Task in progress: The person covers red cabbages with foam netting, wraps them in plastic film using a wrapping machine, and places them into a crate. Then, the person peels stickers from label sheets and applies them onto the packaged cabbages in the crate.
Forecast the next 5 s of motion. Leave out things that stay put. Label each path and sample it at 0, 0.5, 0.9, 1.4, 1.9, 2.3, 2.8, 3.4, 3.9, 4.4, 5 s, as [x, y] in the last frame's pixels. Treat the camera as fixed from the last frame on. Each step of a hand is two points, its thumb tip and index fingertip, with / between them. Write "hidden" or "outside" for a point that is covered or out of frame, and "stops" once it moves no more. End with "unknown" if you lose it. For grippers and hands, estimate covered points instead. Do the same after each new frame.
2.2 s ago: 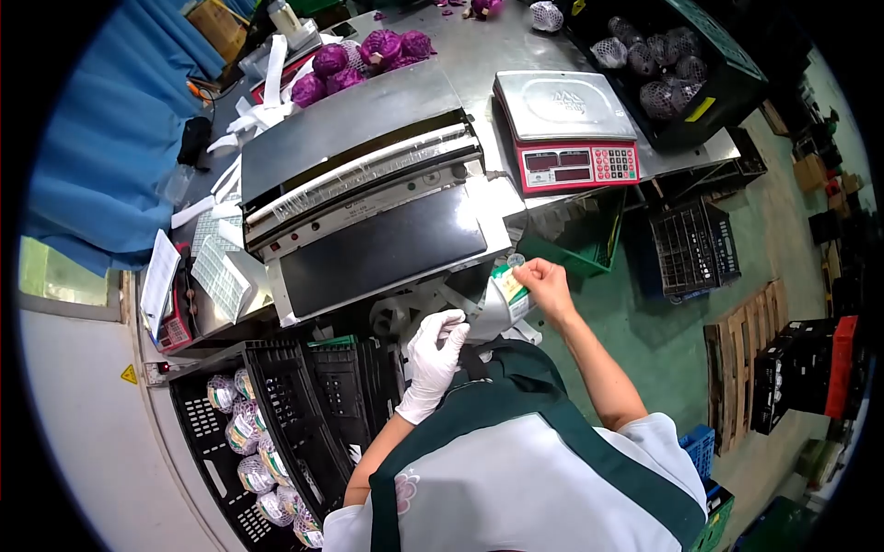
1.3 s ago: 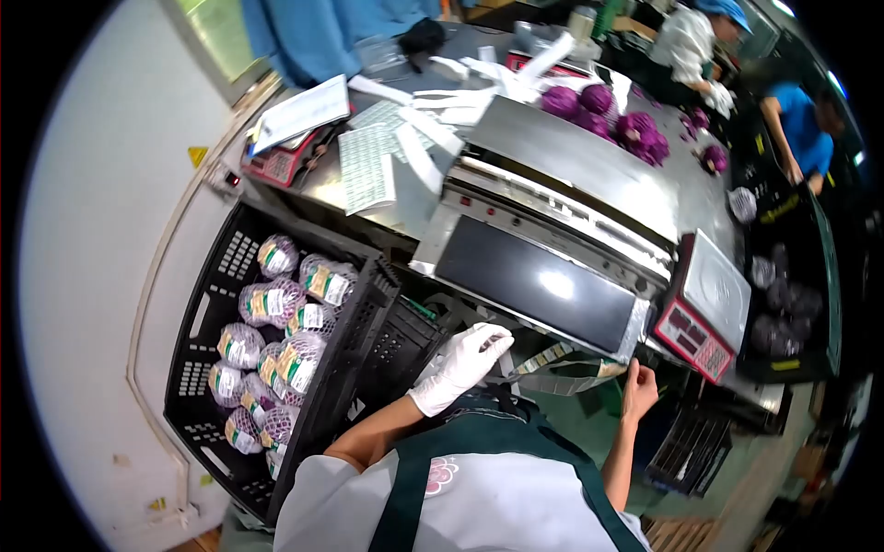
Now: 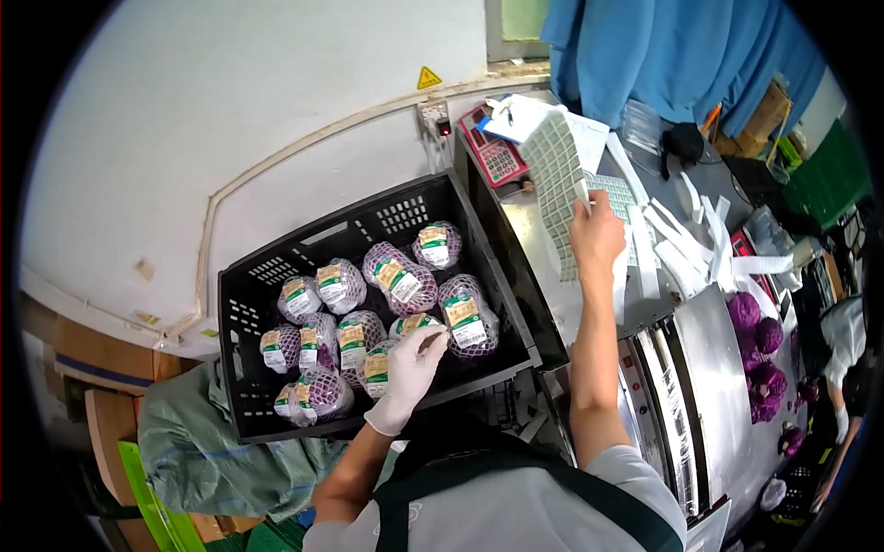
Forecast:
sheet of green QR stickers: [557, 186] [385, 337] [353, 347] [351, 359] [345, 361] [252, 268] [263, 267] [262, 270] [260, 270] [254, 269] [244, 268]
left hand: [444, 340]/[441, 330] [290, 335]/[285, 311] [247, 323]/[253, 325] [257, 324]/[264, 325] [256, 320]/[262, 330] [171, 319]/[188, 305] [175, 320]/[192, 306] [174, 319]/[191, 306] [173, 320]/[188, 306] [171, 326]/[186, 309] [167, 328]/[180, 317]
right hand: [578, 204]/[589, 199] [365, 337]/[372, 321] [320, 326]/[340, 325] [260, 315]/[277, 304] [279, 315]/[285, 310] [428, 230]/[438, 228] [435, 235]/[448, 234] [391, 261]/[394, 253] [408, 259]/[418, 244] [332, 273]/[335, 263] [299, 282]/[300, 273]

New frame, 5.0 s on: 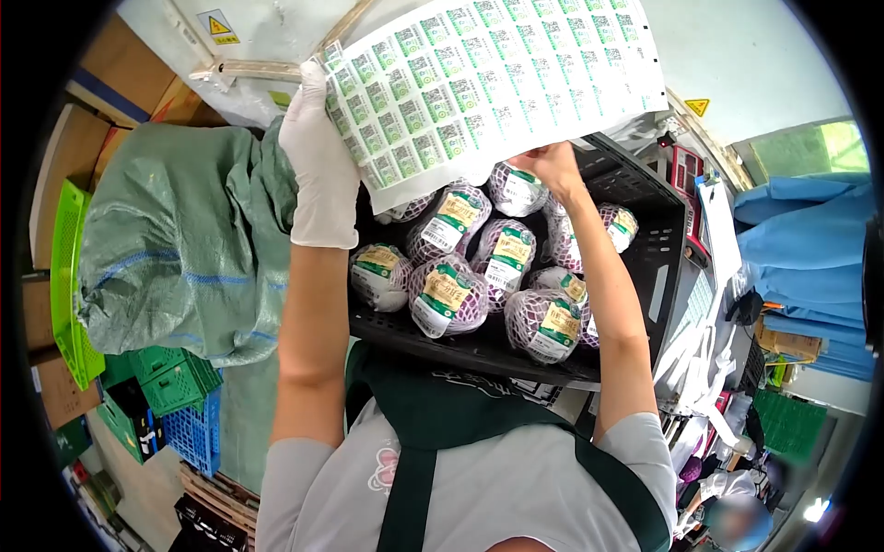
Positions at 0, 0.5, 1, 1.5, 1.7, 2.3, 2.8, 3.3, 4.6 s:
sheet of green QR stickers: [486, 90] [488, 88] [571, 156] [675, 373] [686, 401] [683, 396] [545, 147] [515, 167] [531, 180]
left hand: [309, 66]/[344, 65] [315, 70]/[338, 71] [463, 111]/[472, 102] [697, 284]/[707, 270] [711, 319]/[722, 300] [718, 360]/[722, 361] [387, 92]/[399, 80] [399, 114]/[406, 112] [411, 127]/[417, 126]
right hand: [508, 158]/[517, 151] [490, 147]/[497, 110] [698, 239]/[699, 236] [726, 370]/[736, 379] [727, 419]/[737, 427] [720, 432]/[735, 440] [629, 322]/[630, 321] [610, 320]/[615, 319] [584, 288]/[587, 284]

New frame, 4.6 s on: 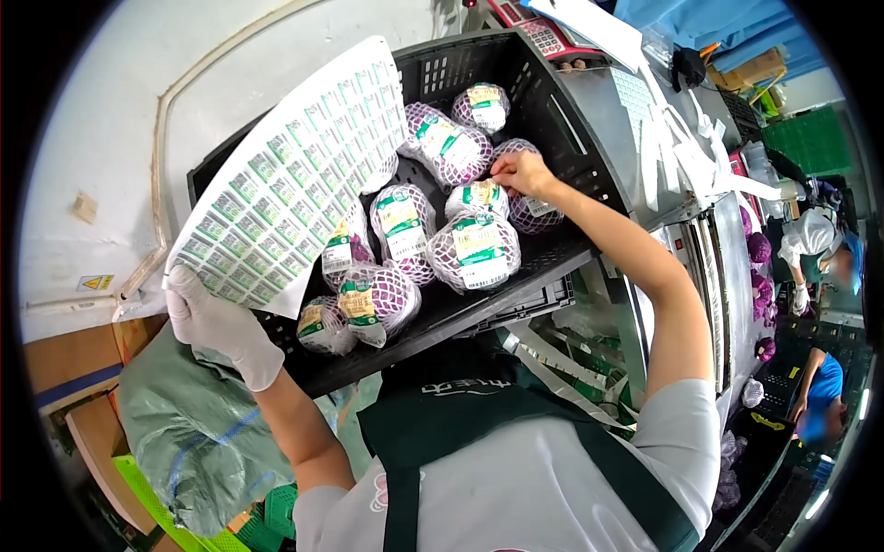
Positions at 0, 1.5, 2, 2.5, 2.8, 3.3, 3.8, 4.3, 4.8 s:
sheet of green QR stickers: [293, 182] [690, 378] [718, 381] [703, 333] [679, 332] [648, 354] [323, 331] [203, 441] [209, 428]
short strip of small QR stickers: hidden hidden hidden hidden hidden [704, 317] [626, 233] [549, 255] [543, 234]
left hand: [172, 268]/[186, 252] [676, 333]/[694, 316] [730, 343]/[740, 340] [712, 313]/[715, 304] [692, 302]/[689, 292] [663, 312]/[653, 298] [208, 353]/[206, 323] [172, 473]/[163, 456] [175, 462]/[167, 447]
right hand: [495, 182]/[495, 176] [728, 377]/[730, 363] [740, 363]/[742, 362] [731, 330]/[733, 324] [728, 319]/[720, 326] [698, 325]/[703, 301] [601, 204]/[603, 209] [512, 240]/[517, 240] [510, 218]/[529, 219]

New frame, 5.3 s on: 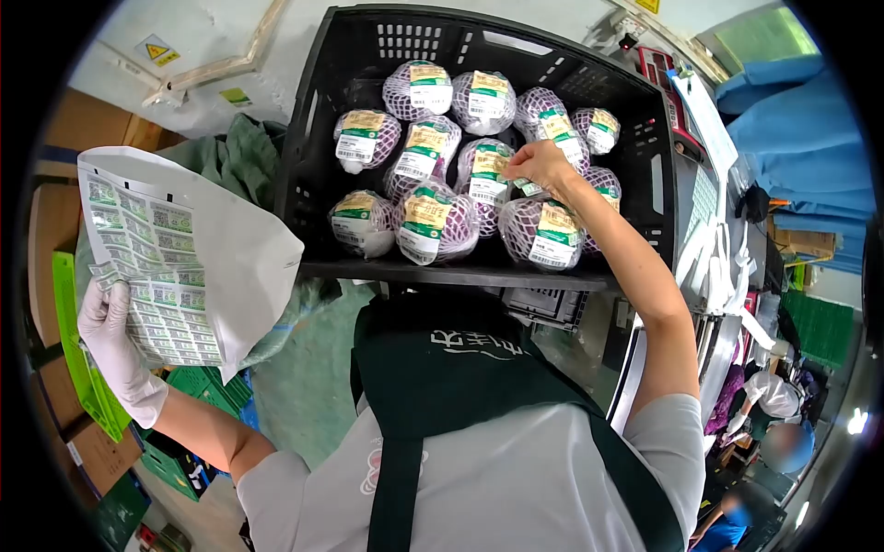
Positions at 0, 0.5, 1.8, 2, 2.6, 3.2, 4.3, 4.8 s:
sheet of green QR stickers: [173, 262] [176, 272] [221, 302] [249, 284] [245, 312] [215, 328] [210, 311] [207, 306]
short strip of small QR stickers: [526, 186] [506, 184] hidden hidden hidden hidden hidden hidden
left hand: [120, 285]/[121, 266] [127, 297]/[123, 282] [161, 309]/[164, 297] [182, 294]/[186, 269] [222, 258]/[223, 193] [174, 320]/[178, 302] [162, 316]/[160, 299] [159, 314]/[157, 293]
right hand: [505, 175]/[513, 169] [475, 162]/[486, 157] [438, 149]/[441, 139] [441, 134]/[443, 123] [256, 229]/[235, 212] [357, 138]/[370, 142] [351, 217]/[358, 207] [377, 207]/[381, 196]

